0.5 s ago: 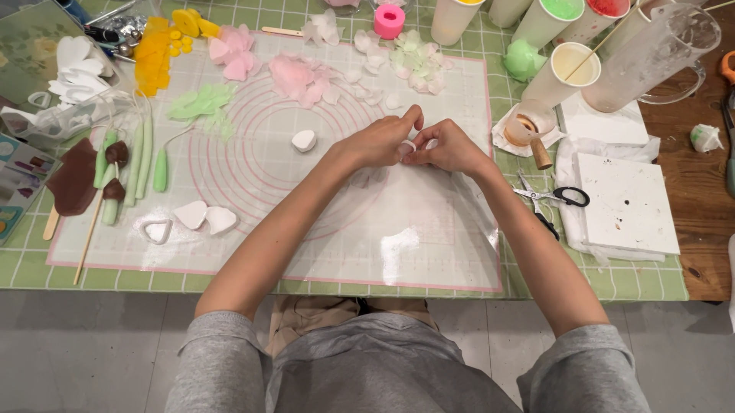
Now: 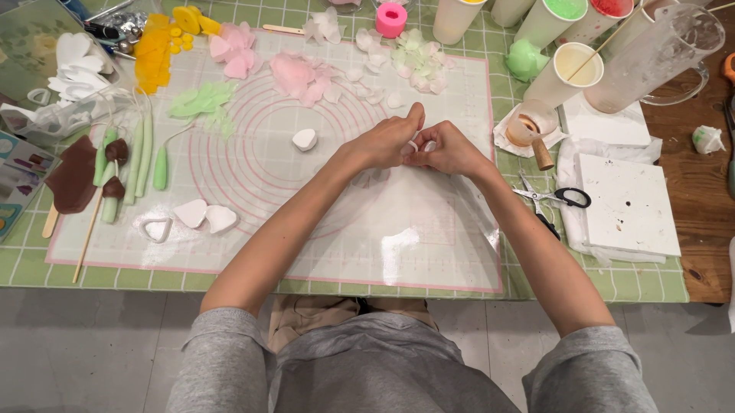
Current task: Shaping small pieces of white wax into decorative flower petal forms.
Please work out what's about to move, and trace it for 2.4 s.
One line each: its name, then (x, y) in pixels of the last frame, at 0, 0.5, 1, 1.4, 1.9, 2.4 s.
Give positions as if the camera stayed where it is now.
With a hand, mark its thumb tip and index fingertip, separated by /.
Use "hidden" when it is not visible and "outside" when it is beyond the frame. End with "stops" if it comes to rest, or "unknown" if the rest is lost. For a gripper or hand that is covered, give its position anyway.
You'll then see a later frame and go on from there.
small white petal cutter: (410, 147) (407, 150) (408, 150) (396, 127) (395, 148) (399, 156)
left hand: (405, 155)/(413, 128) (403, 157)/(408, 125) (401, 157)/(405, 131) (393, 139)/(398, 115) (393, 141)/(393, 134) (400, 156)/(401, 147)
right hand: (406, 161)/(413, 160) (404, 165)/(410, 157) (403, 162)/(411, 163) (409, 150)/(409, 128) (405, 150)/(395, 130) (403, 161)/(397, 141)

